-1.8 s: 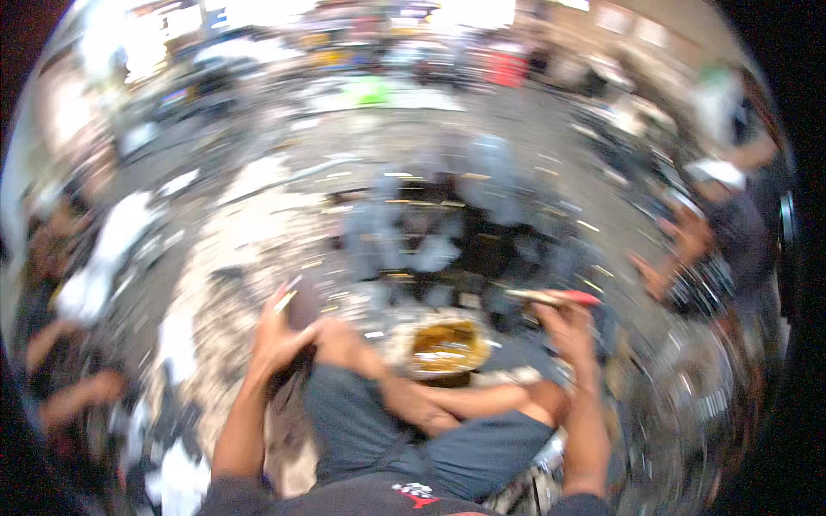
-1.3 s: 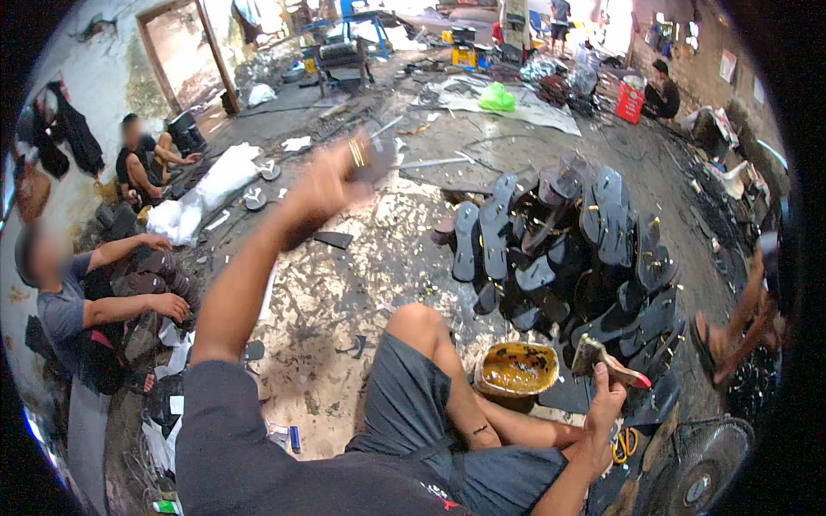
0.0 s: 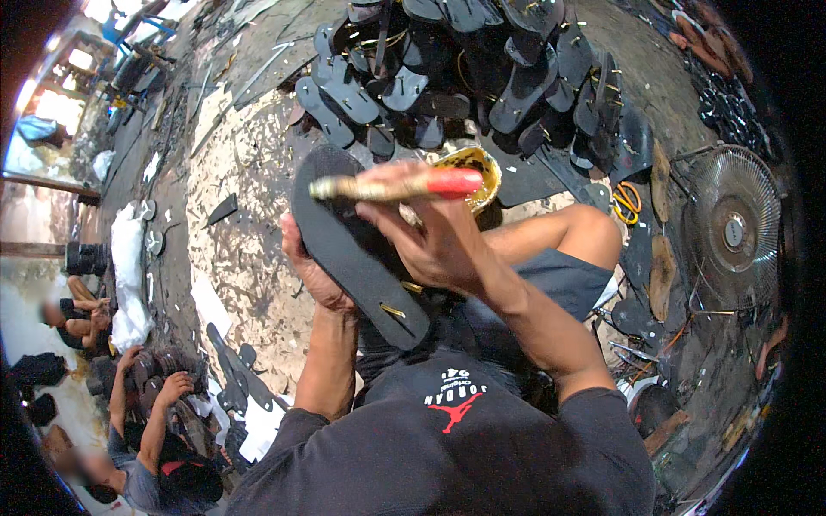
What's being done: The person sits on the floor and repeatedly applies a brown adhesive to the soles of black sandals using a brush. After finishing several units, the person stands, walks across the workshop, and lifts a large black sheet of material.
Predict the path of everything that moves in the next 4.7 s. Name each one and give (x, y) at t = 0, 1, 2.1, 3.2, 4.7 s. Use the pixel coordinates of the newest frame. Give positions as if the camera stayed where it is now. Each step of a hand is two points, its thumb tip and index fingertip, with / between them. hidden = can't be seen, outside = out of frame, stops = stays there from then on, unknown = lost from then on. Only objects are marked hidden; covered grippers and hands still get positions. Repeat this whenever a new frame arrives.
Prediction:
glue brush with red-tipped handle: (394, 186) (450, 175) (443, 106) (681, 220) (682, 236)
yellow tub of brown adhesive: (467, 178) (467, 178) (467, 178) (467, 178) (318, 100)
black-soled sandal with gold straps: (359, 248) (375, 194) (377, 208) (482, 94) hidden
left hand: (276, 221)/(326, 182) (330, 191)/(365, 168) (335, 210)/(381, 189) (455, 75)/(492, 74) (254, 156)/(265, 150)
right hand: (366, 215)/(362, 187) (418, 195)/(421, 174) (421, 131)/(419, 110) (664, 215)/(672, 196) (681, 225)/(675, 221)

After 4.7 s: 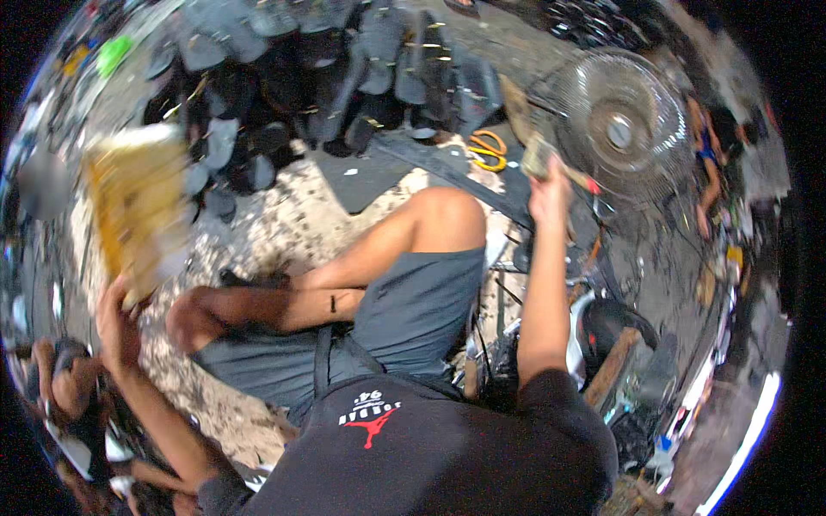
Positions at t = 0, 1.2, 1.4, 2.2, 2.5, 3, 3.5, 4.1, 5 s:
glue brush with red-tipped handle: (559, 169) outside (256, 11) (144, 356) (186, 382) (145, 361) (129, 293) (141, 219) (323, 107)
yellow tub of brown adhesive: (138, 209) (215, 410) (191, 422) (191, 422) (191, 422) (191, 422) (191, 422) (191, 422) (204, 393)
black-soled sandal with gold straps: hidden hidden hidden outside outside outside (215, 505) (209, 475) (278, 366)
small black rubber sheet: hidden (430, 41) (219, 107) (193, 409) (198, 398) (200, 394) (207, 374) stops
left hand: (115, 280)/(123, 266) (232, 454)/(232, 447) (172, 437)/(160, 428) (225, 435)/(228, 436) (222, 433)/(229, 420) (228, 448)/(233, 449) (254, 421)/(241, 409) (208, 467)/(196, 463) (224, 422)/(223, 418)
right hand: (554, 159)/(547, 157) outside outside (142, 364)/(146, 364) (192, 391)/(204, 392) (147, 373)/(158, 373) (128, 304)/(135, 295) (152, 237)/(150, 227) (318, 121)/(316, 123)

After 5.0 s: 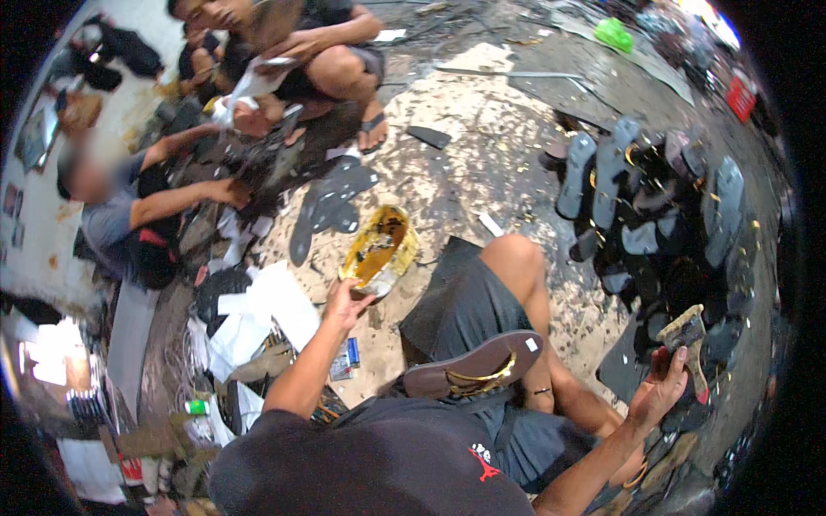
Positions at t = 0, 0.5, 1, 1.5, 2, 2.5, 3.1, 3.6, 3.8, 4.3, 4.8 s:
glue brush with red-tipped handle: (690, 351) (699, 434) (651, 362) (653, 333) (701, 367) (695, 345) (638, 311) (637, 362) (616, 327) (597, 321) (659, 395)
yellow tub of brown adhesive: (379, 252) (626, 238) (599, 336) stops
black-soled sandal with gold straps: (472, 366) (472, 366) (472, 366) (487, 362) (469, 309) (502, 279) (524, 330) (531, 270) (554, 269) (563, 273) (578, 250)
left hand: (356, 279)/(355, 275) (556, 214)/(566, 200) (609, 294)/(612, 261) (492, 353)/(503, 337) (486, 358)/(500, 289) (493, 239)/(539, 257) (523, 272)/(571, 287) (538, 261)/(561, 283) (558, 252)/(583, 268) (568, 246)/(598, 269) (588, 224)/(605, 234)
right hand: (682, 353)/(678, 346) (699, 440)/(701, 422) (639, 357)/(644, 349) (641, 345)/(647, 334) (698, 370)/(701, 362) (679, 343)/(678, 334) (605, 314)/(621, 299) (607, 352)/(615, 337) (580, 327)/(595, 310) (570, 323)/(578, 307) (635, 385)/(648, 373)

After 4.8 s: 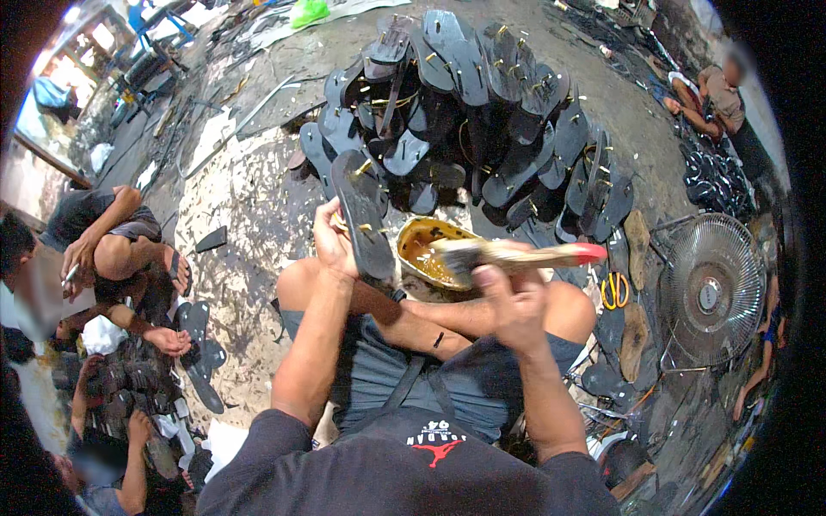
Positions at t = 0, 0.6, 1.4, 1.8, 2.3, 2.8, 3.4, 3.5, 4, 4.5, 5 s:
glue brush with red-tipped handle: (516, 257) (566, 239) (562, 193) (571, 184) (558, 201) (467, 225) (448, 165) (369, 153) (187, 383) (187, 391) (186, 397)
black-soled sandal with gold straps: (363, 214) (349, 174) (321, 208) stops
small black rubber sheet: hidden hidden (315, 331) (209, 162) (450, 266) (433, 249) (397, 211) (317, 214) (197, 403) (193, 413) (194, 426)
left hand: (335, 196)/(356, 187) (327, 146)/(328, 153) (271, 302)/(266, 302) (165, 190)/(170, 178) (380, 251)/(377, 253) (429, 246)/(405, 254) (366, 229)/(363, 216) (287, 250)/(306, 228) (191, 431)/(199, 426) (206, 417)/(194, 420) (314, 343)/(293, 329)
right hand: (477, 276)/(484, 252) (551, 242)/(550, 232) (566, 186)/(555, 184) (568, 195)/(567, 178) (549, 196)/(540, 189) (476, 227)/(487, 219) (450, 167)/(445, 174) (425, 156)/(416, 148) (550, 164)/(546, 152) (555, 108)/(557, 86) (296, 173)/(291, 170)

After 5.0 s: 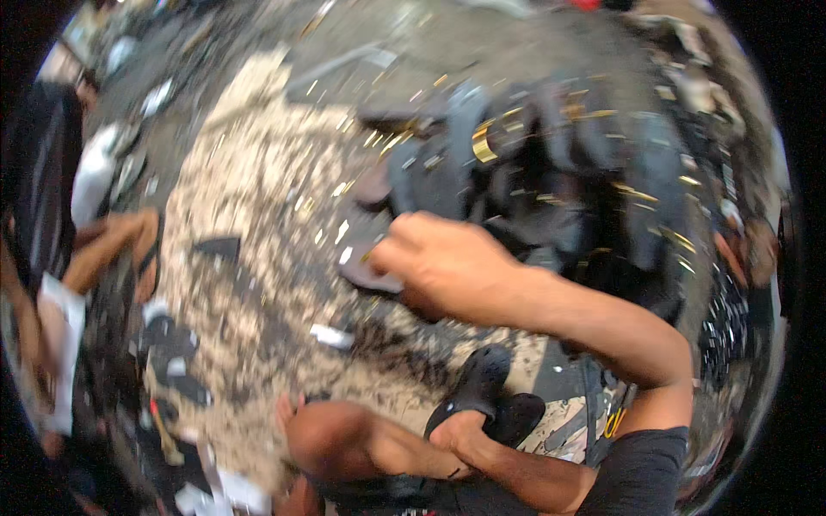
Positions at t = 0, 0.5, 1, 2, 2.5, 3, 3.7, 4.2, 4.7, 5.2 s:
left hand: (326, 408)/(303, 391) (315, 424)/(292, 404) unknown
right hand: (411, 279)/(401, 266) (708, 311)/(695, 289) (696, 419)/(702, 411) outside outside outside outside (666, 30)/(665, 32) outside outside

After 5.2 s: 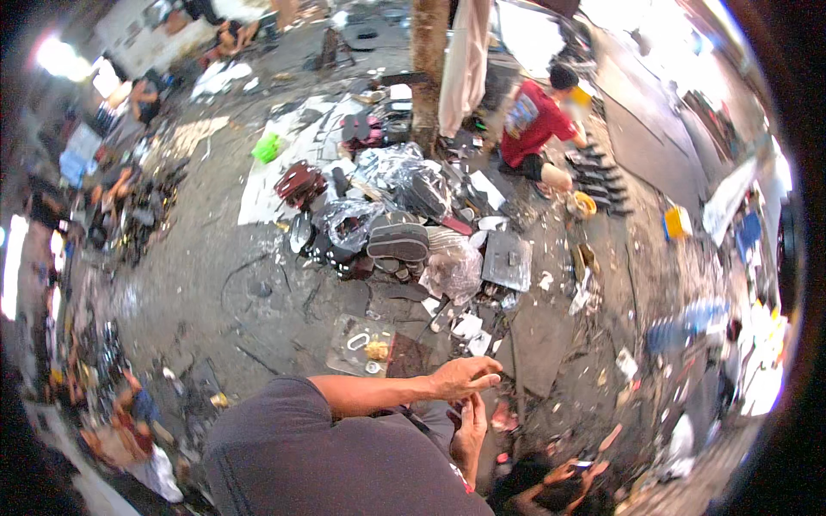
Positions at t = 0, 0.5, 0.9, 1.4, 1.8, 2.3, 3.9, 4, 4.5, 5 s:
left hand: (496, 378)/(498, 368) (613, 289)/(607, 273) (632, 262)/(625, 261) (688, 236)/(685, 237) (667, 227)/(661, 226) (692, 222)/(688, 222) (747, 268)/(745, 268) (751, 275)/(749, 275) (753, 311)/(751, 310) (740, 325)/(739, 330)
right hand: (468, 406)/(467, 394) (611, 311)/(603, 308) (660, 292)/(657, 292) (658, 385)/(658, 382) (693, 299)/(690, 302) (710, 288)/(708, 290) (737, 306)/(736, 307) (742, 312)/(740, 313) (732, 325)/(729, 323) (738, 330)/(736, 329)

